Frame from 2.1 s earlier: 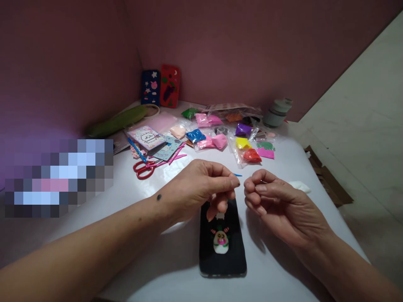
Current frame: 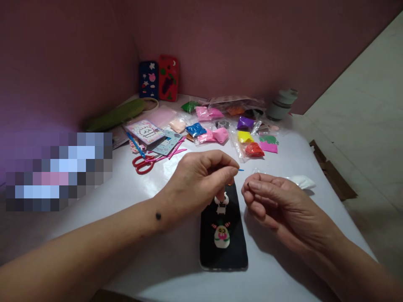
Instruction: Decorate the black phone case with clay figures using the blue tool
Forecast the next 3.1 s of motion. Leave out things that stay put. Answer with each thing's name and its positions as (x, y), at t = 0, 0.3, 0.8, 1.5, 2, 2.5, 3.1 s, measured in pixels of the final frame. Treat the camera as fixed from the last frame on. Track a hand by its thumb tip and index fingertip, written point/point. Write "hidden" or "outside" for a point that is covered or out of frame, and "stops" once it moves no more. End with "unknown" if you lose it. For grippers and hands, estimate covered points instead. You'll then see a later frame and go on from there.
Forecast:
tiny piece of black clay: (246, 185) (245, 187) (244, 185) (240, 177) (237, 171) (243, 181) hidden
left hand: (236, 172)/(241, 177) (243, 178)/(244, 179) (244, 185)/(247, 188) (240, 172)/(239, 182) (239, 163)/(236, 184) (241, 180)/(245, 184) (237, 181)/(243, 183)
right hand: (245, 182)/(248, 192) (244, 183)/(247, 193) (242, 183)/(246, 194) (251, 183)/(242, 182) (250, 182)/(241, 181) (246, 180)/(244, 189) (243, 187)/(242, 197)

